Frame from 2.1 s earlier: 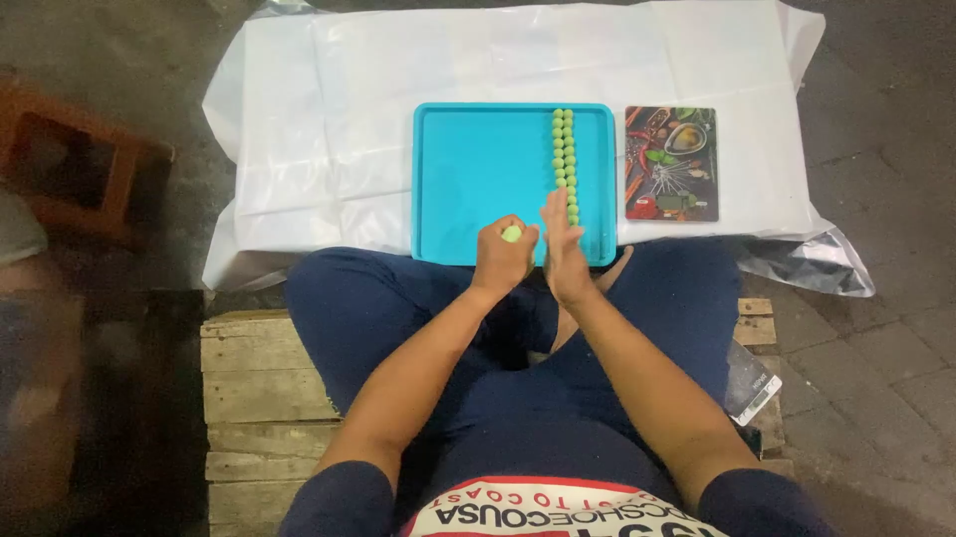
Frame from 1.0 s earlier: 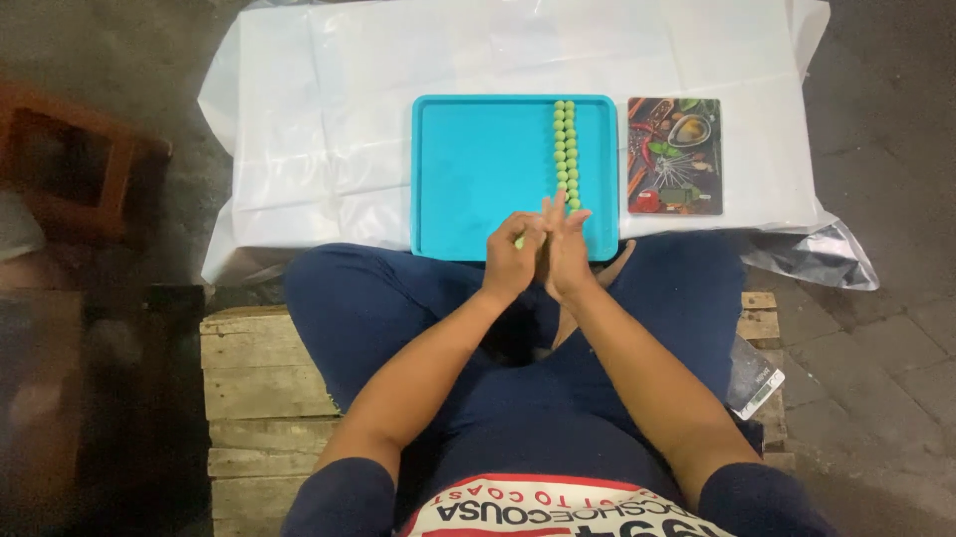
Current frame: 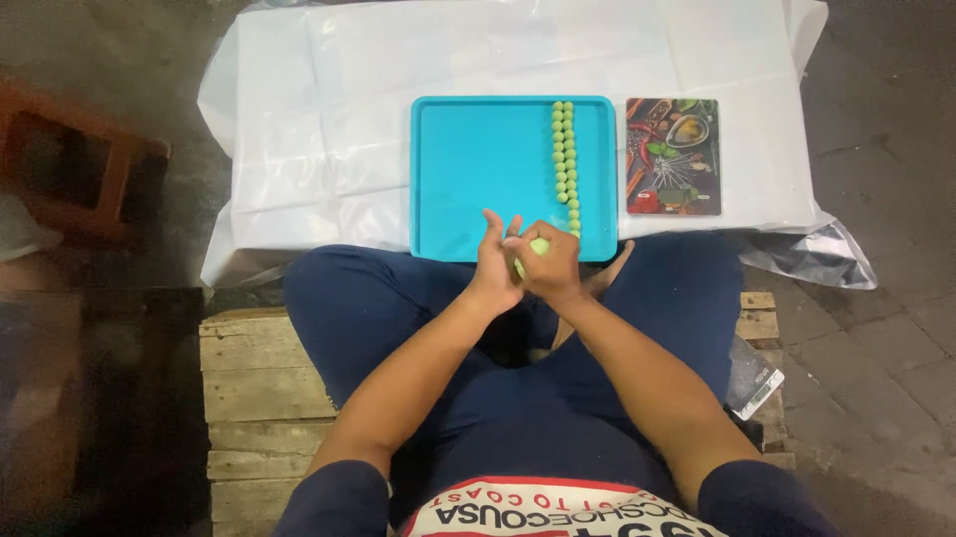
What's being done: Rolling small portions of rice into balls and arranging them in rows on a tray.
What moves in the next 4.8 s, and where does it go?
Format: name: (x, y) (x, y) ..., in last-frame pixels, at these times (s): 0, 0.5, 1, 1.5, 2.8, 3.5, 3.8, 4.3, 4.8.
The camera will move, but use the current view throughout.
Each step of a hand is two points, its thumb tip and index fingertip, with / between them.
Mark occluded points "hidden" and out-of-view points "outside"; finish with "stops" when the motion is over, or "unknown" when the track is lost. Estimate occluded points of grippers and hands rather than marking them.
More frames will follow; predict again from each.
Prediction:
large lump of green rice dough: (532, 252) (526, 249) (513, 255) (543, 242) (526, 248) (525, 235) (513, 240) (528, 249) (543, 239)
left hand: (482, 213)/(518, 219) (524, 214)/(537, 235) (499, 198)/(514, 231) (488, 213)/(527, 218) (479, 203)/(534, 217) (517, 197)/(543, 225) (511, 208)/(512, 229) (488, 206)/(547, 221) (497, 214)/(532, 215)
right hand: (505, 237)/(521, 247) (547, 244)/(570, 175) (487, 301)/(496, 210) (516, 225)/(538, 239) (491, 266)/(512, 225) (521, 255)/(550, 174) (551, 246)/(563, 175) (497, 272)/(517, 218) (516, 222)/(532, 230)

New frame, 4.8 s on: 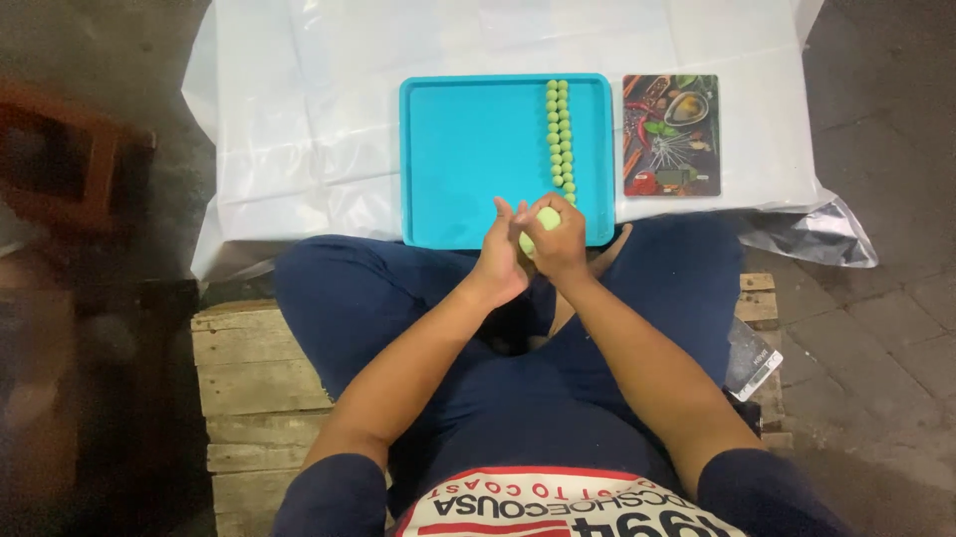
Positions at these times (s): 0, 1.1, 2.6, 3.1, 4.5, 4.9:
large lump of green rice dough: (541, 227) (521, 242) (513, 242) (534, 234) (542, 234) (524, 228)
left hand: (493, 201)/(530, 201) (483, 193)/(531, 211) (468, 189)/(524, 193) (486, 198)/(525, 200) (484, 194)/(523, 207) (528, 194)/(534, 186)
right hand: (513, 209)/(529, 217) (493, 257)/(504, 219) (479, 275)/(493, 222) (511, 212)/(532, 233) (505, 225)/(531, 228) (534, 238)/(554, 165)

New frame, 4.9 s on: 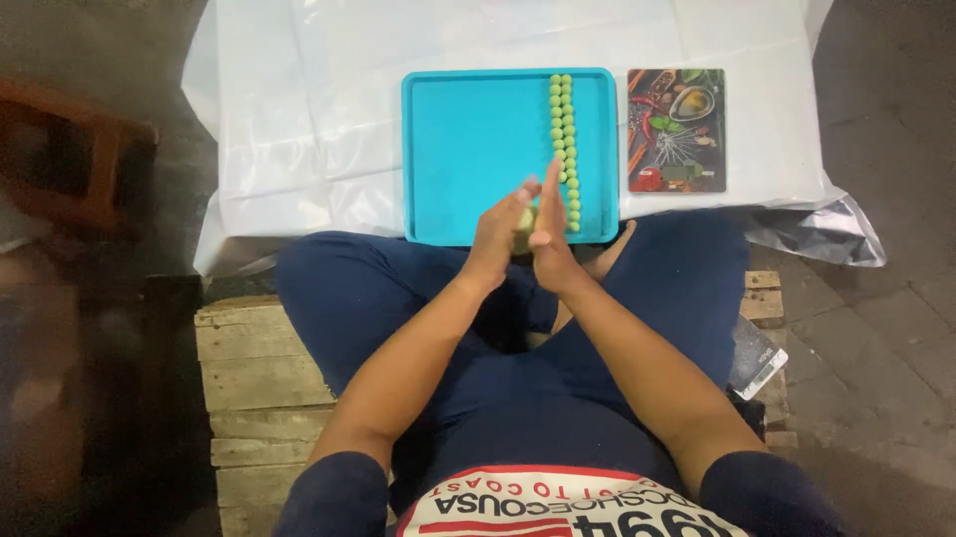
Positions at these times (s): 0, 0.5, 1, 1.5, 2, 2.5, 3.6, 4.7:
large lump of green rice dough: (524, 225) (514, 239) (531, 234) (527, 221) (505, 211) (494, 210) (455, 184) (456, 188)
small piece of green rice dough: hidden hidden hidden hidden hidden (518, 215) (688, 144) (674, 146)
left hand: (528, 191)/(535, 182) (504, 196)/(505, 219) (476, 193)/(521, 205) (526, 192)/(541, 185) (494, 183)/(496, 209) (501, 190)/(505, 217) (461, 194)/(441, 171) (464, 203)/(431, 166)
right hand: (534, 235)/(554, 161) (525, 268)/(532, 175) (496, 224)/(522, 230) (525, 236)/(550, 159) (520, 225)/(528, 201) (520, 218)/(523, 209) (698, 145)/(692, 141) (757, 160)/(768, 161)

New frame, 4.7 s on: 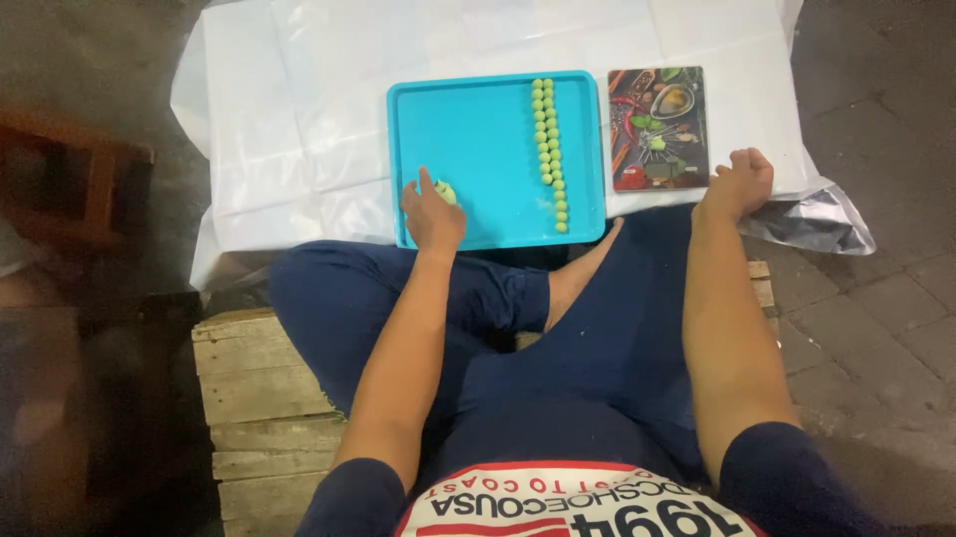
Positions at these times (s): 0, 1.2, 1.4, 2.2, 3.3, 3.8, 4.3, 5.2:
large lump of green rice dough: (444, 194) (501, 202) (503, 216) (495, 219) (444, 193) (437, 201) stops
small piece of green rice dough: (657, 143) (657, 143) (657, 143) (657, 143) hidden (529, 216) hidden hidden
left hand: (453, 208)/(419, 173) (495, 217)/(509, 179) (495, 233)/(516, 199) (489, 232)/(506, 203) (462, 210)/(431, 180) (534, 216)/(531, 197) (522, 202)/(531, 203) (529, 215)/(535, 206)
right hand: (742, 153)/(754, 153) (544, 199)/(546, 177) (524, 211)/(525, 193) (557, 198)/(559, 189) (657, 143)/(664, 137) (537, 213)/(540, 201) (531, 207)/(522, 202) (530, 208)/(519, 222)

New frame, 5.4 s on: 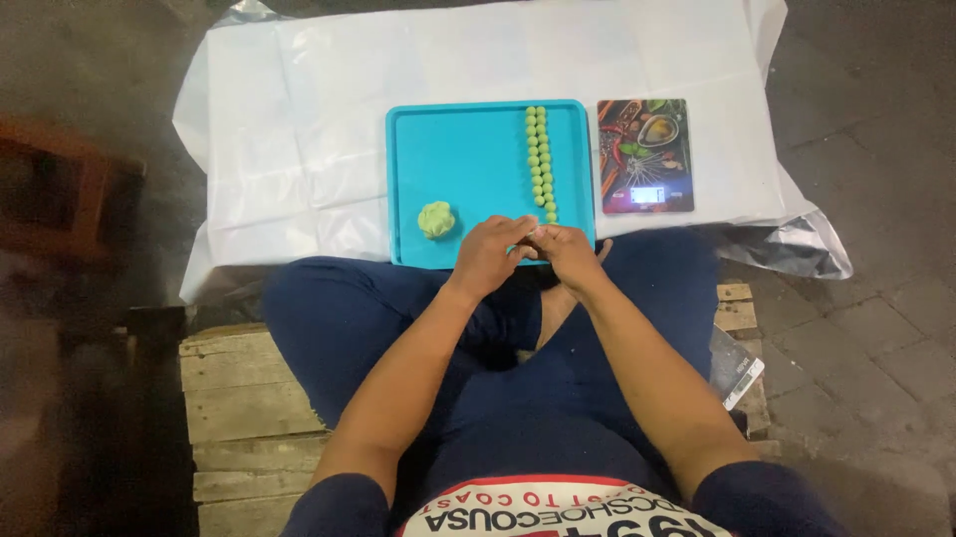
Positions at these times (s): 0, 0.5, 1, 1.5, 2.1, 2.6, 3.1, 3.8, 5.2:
left hand: (528, 249)/(532, 222) (518, 237)/(521, 246) (523, 242)/(530, 230) (518, 236)/(518, 231) (513, 239)/(529, 232) (528, 247)/(537, 230) (541, 244)/(540, 222) (531, 239)/(526, 236) (518, 239)/(520, 239)

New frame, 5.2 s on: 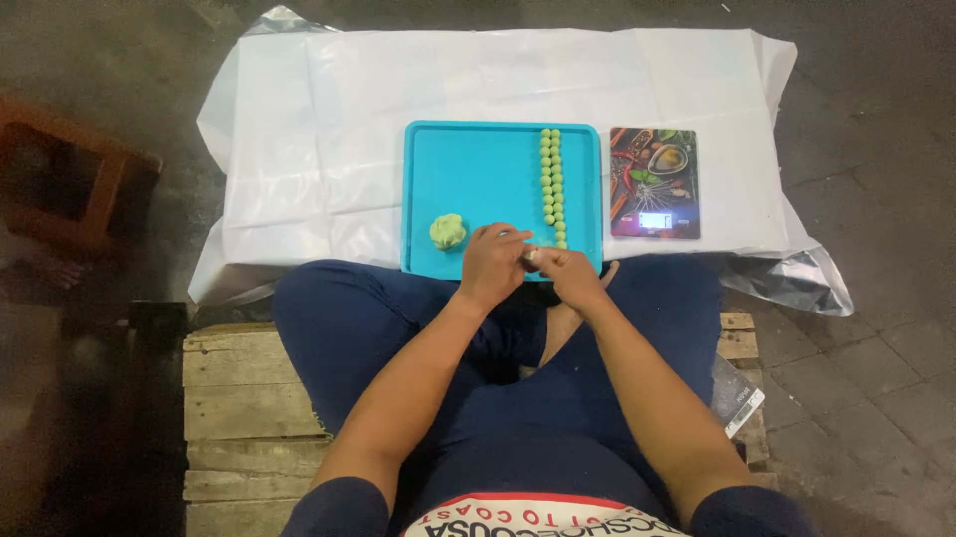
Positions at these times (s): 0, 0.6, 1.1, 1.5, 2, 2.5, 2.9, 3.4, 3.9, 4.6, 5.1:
left hand: (528, 253)/(531, 253) (532, 250)/(537, 249) (531, 256)/(536, 249) (533, 252)/(535, 249) (534, 255)/(545, 245) (538, 257)/(547, 255) (522, 249)/(530, 254) (535, 261)/(545, 242) (537, 261)/(535, 251) (556, 263)/(560, 240) (534, 256)/(541, 251)
right hand: (532, 251)/(526, 252) (534, 242)/(524, 258) (530, 253)/(532, 254) (535, 247)/(527, 255) (537, 245)/(529, 260) (537, 256)/(530, 268) (535, 248)/(526, 260) (537, 243)/(535, 267) (524, 256)/(523, 261) (551, 244)/(542, 256) (537, 255)/(533, 264)

